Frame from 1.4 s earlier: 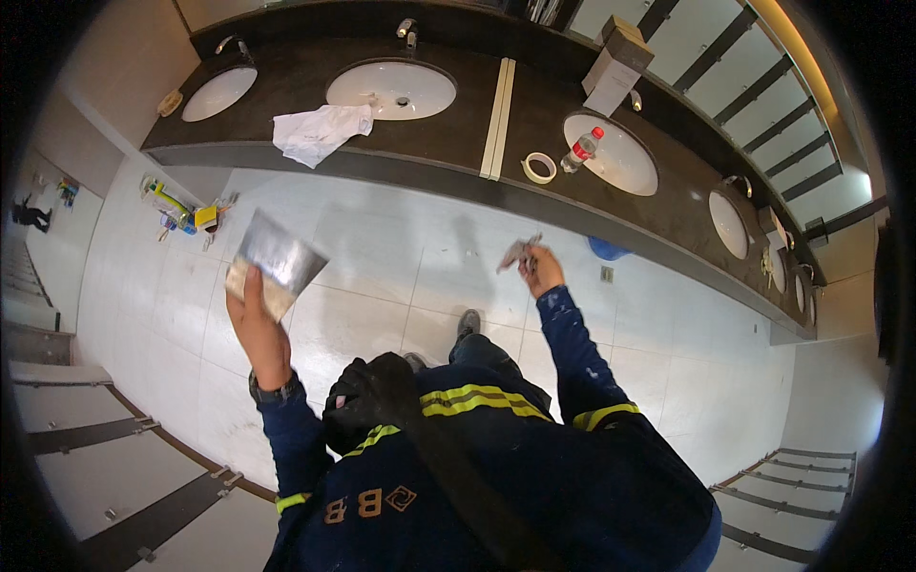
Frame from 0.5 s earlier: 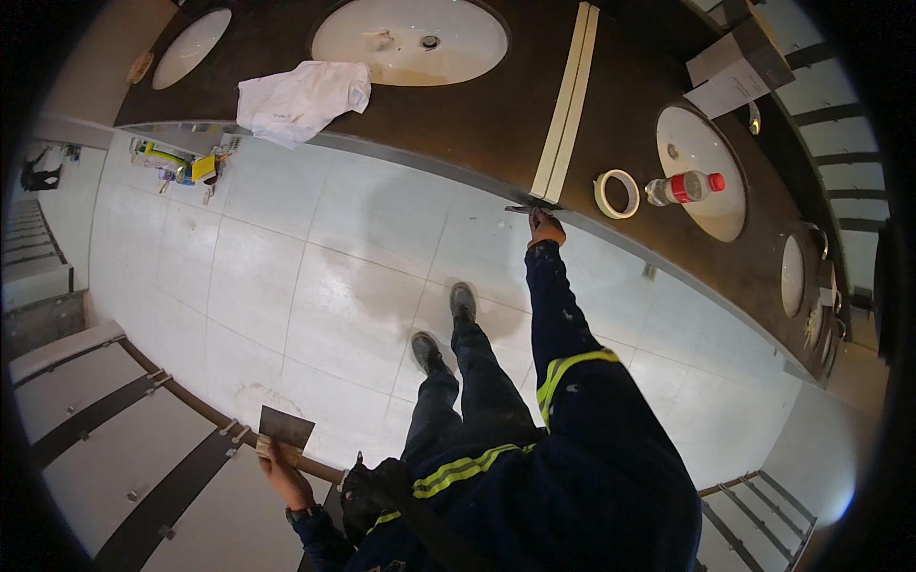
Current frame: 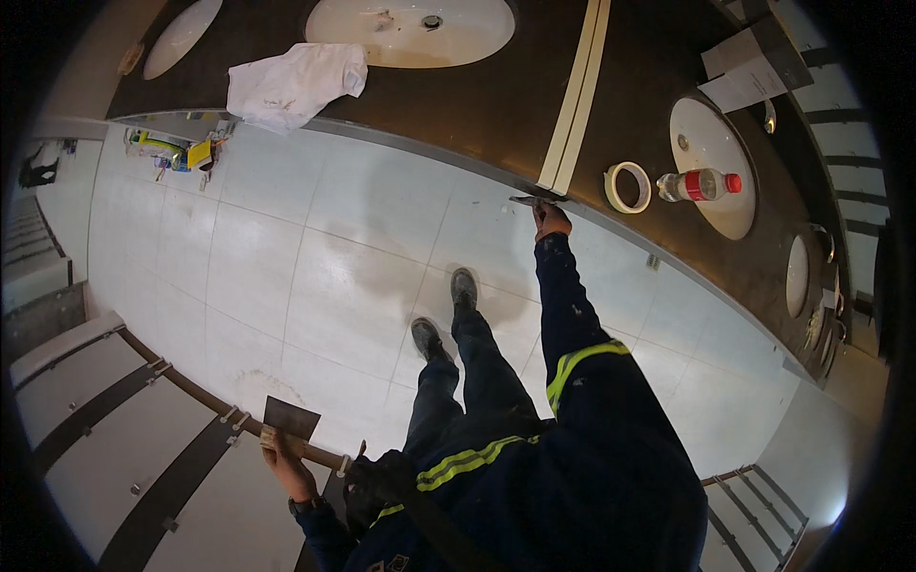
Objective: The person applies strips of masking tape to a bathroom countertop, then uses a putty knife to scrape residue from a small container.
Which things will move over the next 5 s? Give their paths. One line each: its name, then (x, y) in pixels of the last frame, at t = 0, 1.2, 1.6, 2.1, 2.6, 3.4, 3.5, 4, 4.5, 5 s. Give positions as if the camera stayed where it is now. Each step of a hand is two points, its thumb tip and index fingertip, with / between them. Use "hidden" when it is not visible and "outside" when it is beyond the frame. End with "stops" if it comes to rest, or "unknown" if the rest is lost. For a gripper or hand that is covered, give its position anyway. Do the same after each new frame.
wide metal scraper with wooden grip: (289, 425) (288, 444) (283, 427) (265, 422) (305, 487) (300, 518) (303, 511) (350, 494) (212, 472) (260, 500)
small stained gray rag: (530, 202) (499, 197) (480, 237) (348, 376) (299, 475) (312, 463) (328, 454) (447, 304) (357, 365) (356, 519)
left hand: (273, 432)/(274, 425) (273, 451)/(271, 442) (272, 437)/(265, 425) (248, 428)/(247, 412) (285, 488)/(288, 475) (288, 523)/(290, 512) (289, 516)/(291, 506) (330, 511)/(329, 494) (201, 510)/(177, 461) (264, 516)/(309, 419)
right hand: (547, 198)/(542, 196) (517, 198)/(519, 196) (481, 239)/(479, 235) (344, 384)/(346, 370) (297, 486)/(296, 472) (311, 468)/(309, 448) (329, 458)/(327, 440) (415, 282)/(396, 283) (334, 345)/(343, 348) (354, 525)/(320, 517)

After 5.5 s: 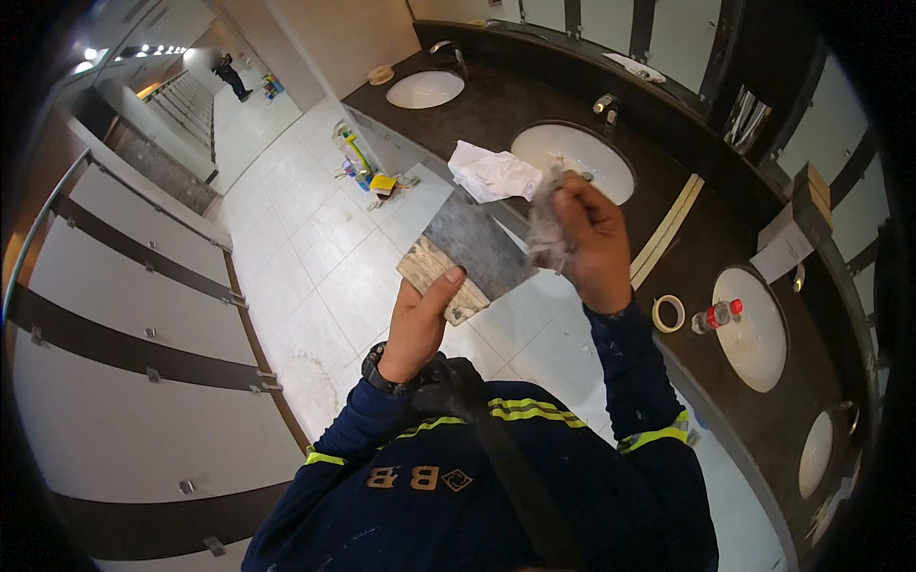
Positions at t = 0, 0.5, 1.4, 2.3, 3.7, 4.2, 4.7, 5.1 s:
wide metal scraper with wooden grip: (465, 257) (475, 273) (478, 287) (294, 248) (262, 172) (174, 195) (228, 183) (269, 200)
small stained gray rag: (548, 223) (509, 244) (494, 235) (311, 202) (257, 134) (300, 131) (382, 104) (358, 95)
left hand: (450, 268)/(454, 245) (475, 283)/(481, 261) (468, 284)/(471, 266) (284, 254)/(298, 259) (252, 170)/(255, 177) (177, 196)/(176, 198) (226, 184)/(226, 184) (266, 196)/(272, 203)
right hand: (537, 207)/(535, 201) (494, 239)/(516, 237) (478, 236)/(485, 247) (318, 186)/(322, 202) (254, 148)/(265, 159) (309, 134)/(311, 136) (393, 104)/(402, 108) (326, 155)/(329, 151)

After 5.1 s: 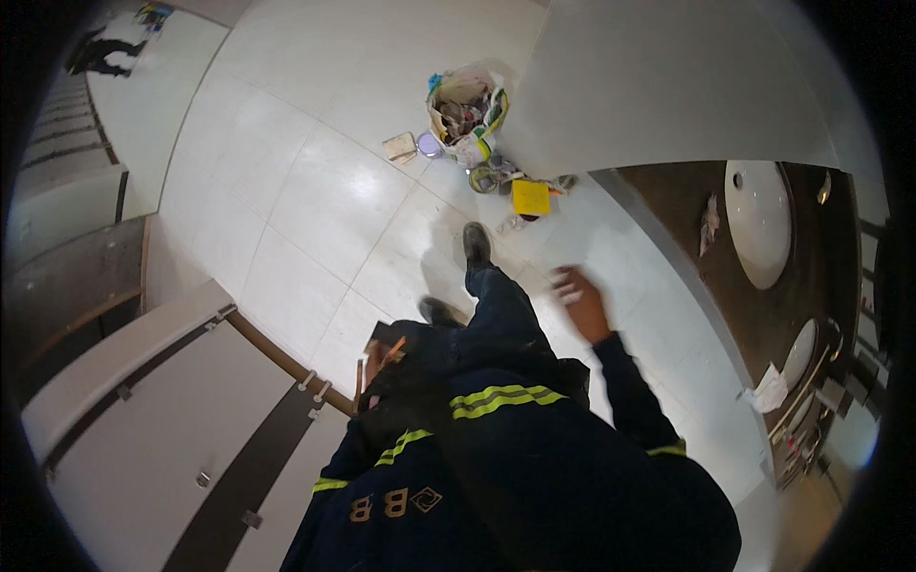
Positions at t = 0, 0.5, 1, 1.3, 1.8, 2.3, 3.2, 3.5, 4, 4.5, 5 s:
wide metal scraper with wooden grip: (384, 347) (406, 296) (425, 253) (446, 176) (453, 168) (441, 165) (433, 164) (431, 164) (429, 162) (442, 157) (459, 183)
small putty knife: hidden hidden (492, 180) (487, 181) (491, 169) (481, 208) (494, 168) (490, 169) (491, 167) (499, 177) (470, 188)
round gold can lid: (484, 179) (484, 179) (484, 179) (483, 178) (485, 178) (473, 217) (481, 215) stops
left hand: (376, 346)/(392, 346) (353, 325)/(367, 331) (416, 247)/(424, 254) (437, 176)/(449, 178) (441, 166)/(453, 166) (431, 164)/(443, 163) (424, 163)/(433, 161) (421, 163)/(431, 160) (418, 163)/(424, 159) (438, 171)/(432, 158) (446, 185)/(459, 174)
right hand: (563, 296)/(559, 277) (430, 381)/(431, 377) (484, 213)/(492, 201) (489, 195)/(495, 165) (496, 184)/(498, 167) (482, 216)/(490, 204) (497, 171)/(498, 170) (493, 172)/(492, 169) (494, 172)/(494, 168) (517, 186)/(519, 178) (484, 205)/(482, 188)

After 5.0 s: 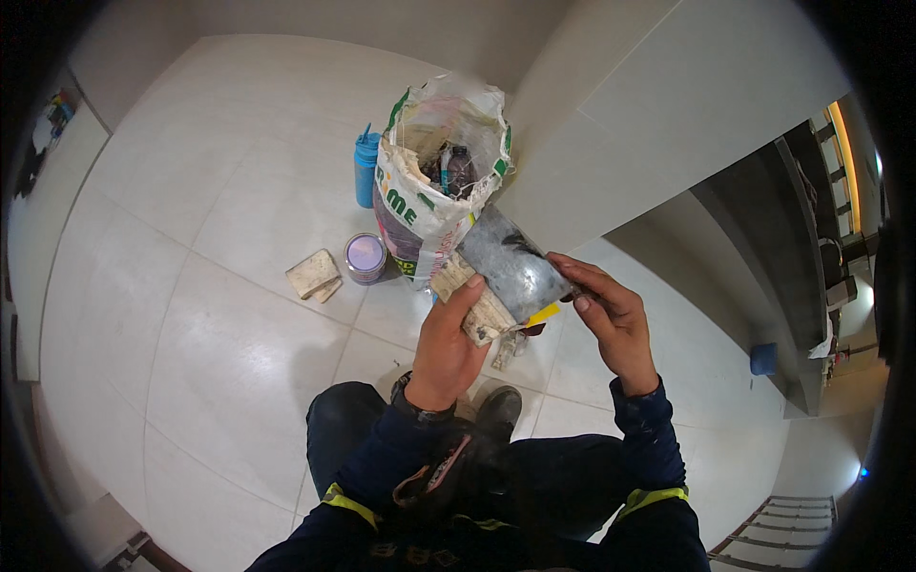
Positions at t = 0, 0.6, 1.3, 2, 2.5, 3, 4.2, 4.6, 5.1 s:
wide metal scraper with wooden grip: (498, 276) (422, 255) (370, 254) (397, 250) (512, 213) (550, 236) (348, 293) (204, 315) hidden
small putty knife: (551, 269) (515, 268) (464, 280) (519, 266) (629, 195) (615, 243) (504, 275) (475, 280) hidden
left hand: (474, 287)/(488, 260) (385, 269)/(393, 240) (332, 261)/(342, 234) (372, 262)/(378, 232) (491, 214)/(502, 190) (544, 271)/(545, 221) (321, 311)/(331, 268) (179, 331)/(184, 297) unknown
right hand: (578, 300)/(562, 267) (545, 288)/(529, 272) (463, 284)/(465, 285) (549, 266)/(546, 257) (642, 234)/(630, 205) (621, 295)/(617, 251) (513, 281)/(511, 277) (474, 279)/(472, 278) (451, 282)/(453, 286)

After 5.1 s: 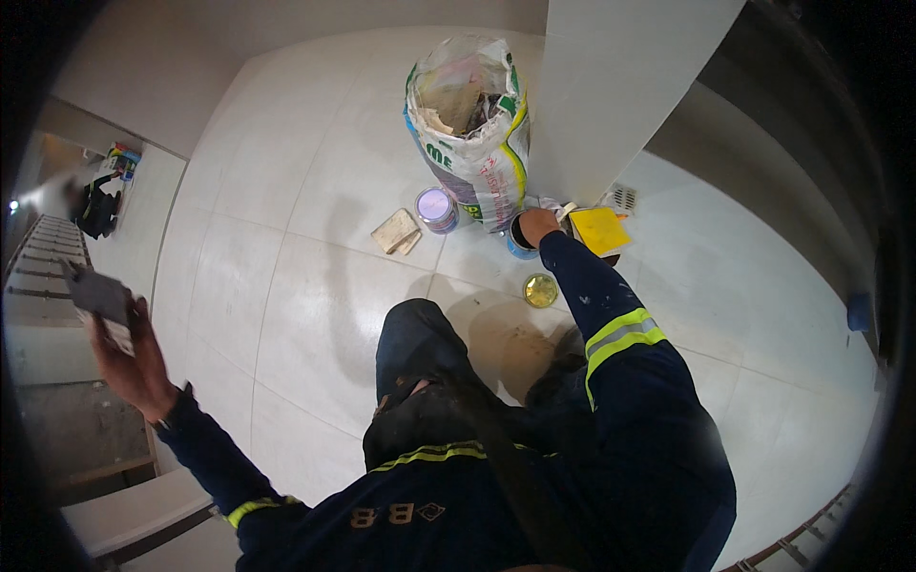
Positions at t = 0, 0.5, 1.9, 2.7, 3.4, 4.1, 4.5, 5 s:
wide metal scraper with wooden grip: (100, 305) (176, 320) (504, 160) (522, 195) (495, 118) (490, 142) (574, 198) (525, 167)
small putty knife: hidden hidden (562, 157) (598, 126) (592, 141) (626, 137) (631, 177) (625, 135)
left hand: (96, 326)/(99, 294) (167, 337)/(169, 317) (501, 197)/(506, 162) (499, 207)/(510, 173) (474, 178)/(469, 113) (479, 180)/(467, 124) (546, 193)/(555, 160) (492, 169)/(494, 144)
right hand: (522, 221)/(526, 225) (534, 225)/(534, 226) (598, 196)/(586, 156) (621, 165)/(610, 133) (602, 204)/(579, 155) (654, 147)/(630, 147) (627, 164)/(590, 152) (645, 144)/(625, 150)

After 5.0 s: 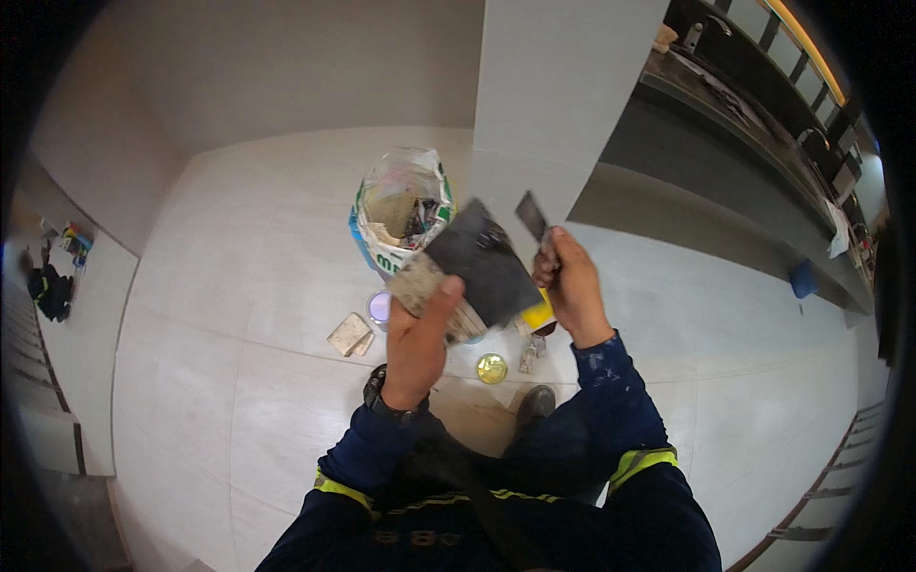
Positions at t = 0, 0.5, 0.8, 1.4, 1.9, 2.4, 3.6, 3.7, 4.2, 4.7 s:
wide metal scraper with wooden grip: (465, 275) (445, 274) (479, 331) (440, 273) (435, 266) (466, 287) (429, 281) (443, 291) (442, 295) (423, 289)
small putty knife: (537, 229) (504, 261) (537, 238) (491, 260) (510, 257) (509, 257) (503, 277) (511, 279) (507, 281) (514, 271)
left hand: (442, 281)/(439, 259) (437, 292)/(429, 261) (481, 333)/(481, 306) (413, 271)/(425, 248) (409, 271)/(423, 242) (442, 281)/(449, 257) (422, 299)/(421, 264) (439, 308)/(432, 265) (445, 315)/(438, 278) (406, 295)/(421, 295)
right hand: (554, 232)/(539, 241) (522, 262)/(516, 266) (567, 247)/(554, 251) (523, 294)/(500, 266) (523, 294)/(504, 251) (517, 283)/(497, 246) (515, 274)/(514, 277) (522, 274)/(519, 278) (519, 273)/(517, 276) (528, 264)/(523, 264)

